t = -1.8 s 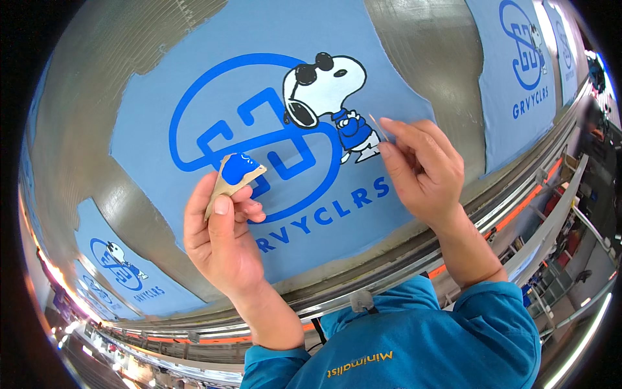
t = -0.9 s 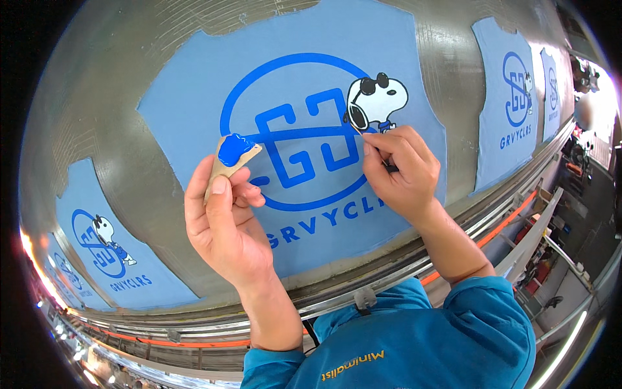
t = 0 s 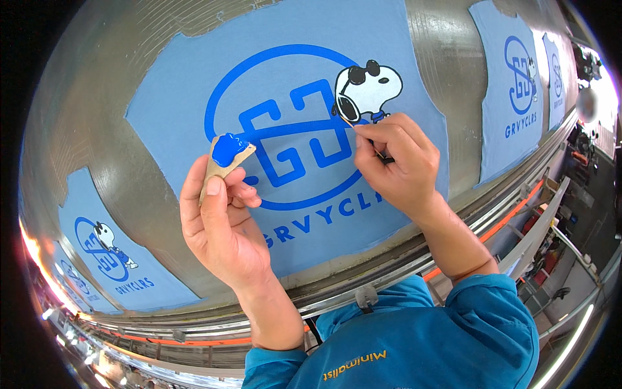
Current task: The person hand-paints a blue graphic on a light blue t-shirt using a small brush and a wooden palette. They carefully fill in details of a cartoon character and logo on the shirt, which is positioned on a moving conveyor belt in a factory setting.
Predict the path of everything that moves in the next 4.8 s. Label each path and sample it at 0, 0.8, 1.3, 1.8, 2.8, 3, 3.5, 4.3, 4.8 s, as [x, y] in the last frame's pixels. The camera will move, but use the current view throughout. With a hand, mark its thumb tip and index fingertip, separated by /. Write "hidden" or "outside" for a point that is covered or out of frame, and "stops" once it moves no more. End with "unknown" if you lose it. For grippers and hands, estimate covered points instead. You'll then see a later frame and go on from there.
cardboard scrap palette with blue paint: [229, 154] [242, 133] [189, 332] [184, 369] [138, 365] [133, 360] [121, 352] [125, 356] [106, 345]
thin wooden toothpick: [352, 126] [394, 107] [201, 237] hidden hidden hidden [97, 335] [92, 335] hidden
right hand: [361, 138]/[363, 130] [401, 119]/[394, 103] [212, 245]/[211, 237] [193, 193]/[203, 173] [102, 323]/[101, 321] [100, 319]/[99, 318] [97, 335]/[97, 334] [97, 339]/[97, 337] [87, 333]/[89, 332]

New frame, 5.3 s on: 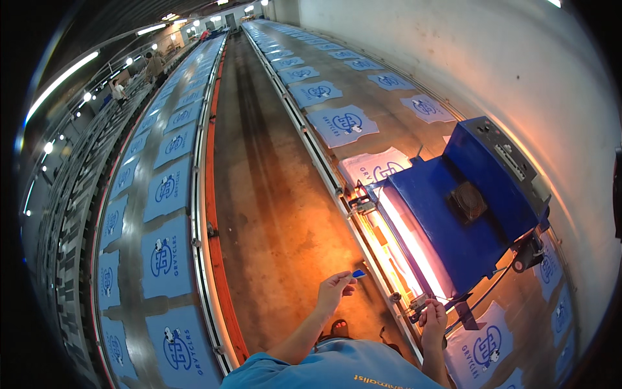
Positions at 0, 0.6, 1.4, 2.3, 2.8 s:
cardboard scrap palette with blue paint: [357, 275] [356, 266] [364, 229] [358, 208] [366, 215]
thin wooden toothpick: hidden hidden [448, 322] [421, 291] hidden
left hand: [347, 276]/[350, 273] [347, 267]/[349, 264] [355, 231]/[359, 225] [348, 206]/[353, 203] [358, 212]/[363, 211]
right hand: [430, 302]/[426, 303] [435, 300]/[431, 299] [446, 327]/[442, 323] [419, 295]/[417, 292] [439, 311]/[436, 309]

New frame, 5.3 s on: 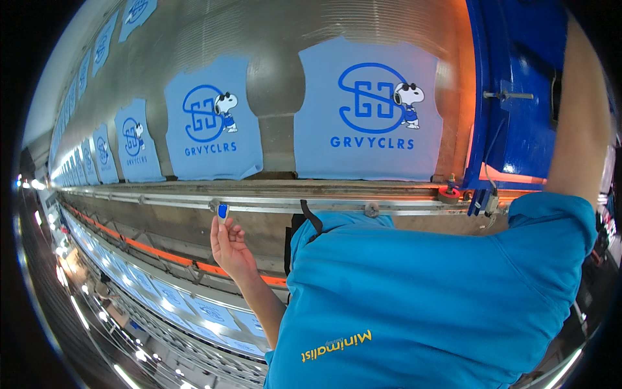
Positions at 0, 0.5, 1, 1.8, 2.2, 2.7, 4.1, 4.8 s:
cardboard scrap palette with blue paint: [223, 212] [248, 182] [284, 170] [376, 112] [377, 115] [377, 116] [362, 111] [363, 113]
thin wooden toothpick: hidden [376, 145] [378, 154] [391, 127] [392, 127] [391, 126] [414, 116] [416, 116]
left hand: [218, 228]/[214, 216] [237, 196]/[236, 182] [271, 178]/[271, 166] [364, 111]/[366, 102] [366, 115]/[369, 108] [365, 115]/[368, 109] [350, 112]/[354, 101] [350, 112]/[355, 103]

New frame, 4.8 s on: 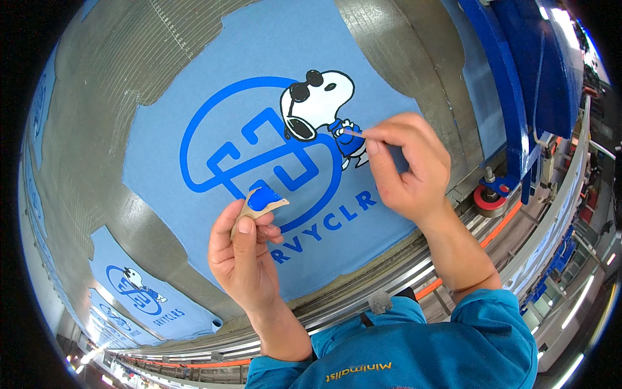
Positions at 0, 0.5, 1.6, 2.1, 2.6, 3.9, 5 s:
cardboard scrap palette with blue paint: [261, 202] [261, 204] [262, 207] [263, 207] [264, 207] [238, 209] [219, 217]
thin wooden toothpick: [358, 134] [357, 145] [357, 133] [356, 134] [355, 132] [310, 284] [362, 133]
left hand: [240, 224]/[236, 196] [239, 226]/[234, 197] [240, 229]/[235, 200] [241, 228]/[235, 199] [242, 229]/[236, 200] [225, 233]/[217, 203] [214, 239]/[208, 205]
right hand: [369, 143]/[367, 135] [366, 148]/[367, 141] [369, 147]/[368, 137] [368, 147]/[368, 136] [370, 143]/[366, 134] [319, 272]/[315, 268] [375, 148]/[376, 140]

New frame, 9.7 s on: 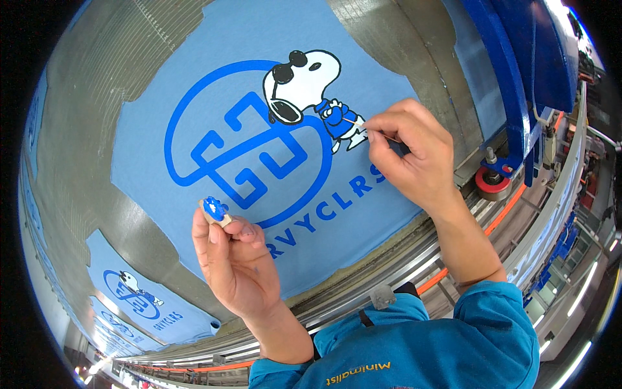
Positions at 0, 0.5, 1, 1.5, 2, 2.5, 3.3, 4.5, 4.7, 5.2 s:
cardboard scrap palette with blue paint: [215, 211] [215, 211] [214, 212] [219, 207] [222, 207] [223, 208] [224, 208] [284, 188] [284, 188] [293, 187]
thin wooden toothpick: [356, 124] [356, 122] [357, 123] [393, 98] [369, 124] [366, 129] [368, 129] [349, 156] [335, 182] [334, 180]
left hand: [207, 234]/[199, 199] [207, 234]/[198, 200] [205, 234]/[198, 201] [207, 233]/[201, 198] [209, 231]/[202, 198] [210, 232]/[203, 199] [212, 231]/[207, 195] [261, 212]/[257, 187] [264, 208]/[260, 185] [273, 207]/[270, 185]
right hand: [372, 134]/[372, 125] [372, 134]/[371, 123] [373, 134]/[372, 125] [376, 125]/[377, 109] [358, 126]/[365, 118] [356, 130]/[364, 127] [358, 130]/[366, 125] [362, 165]/[361, 157] [354, 187]/[350, 180] [351, 187]/[347, 182]

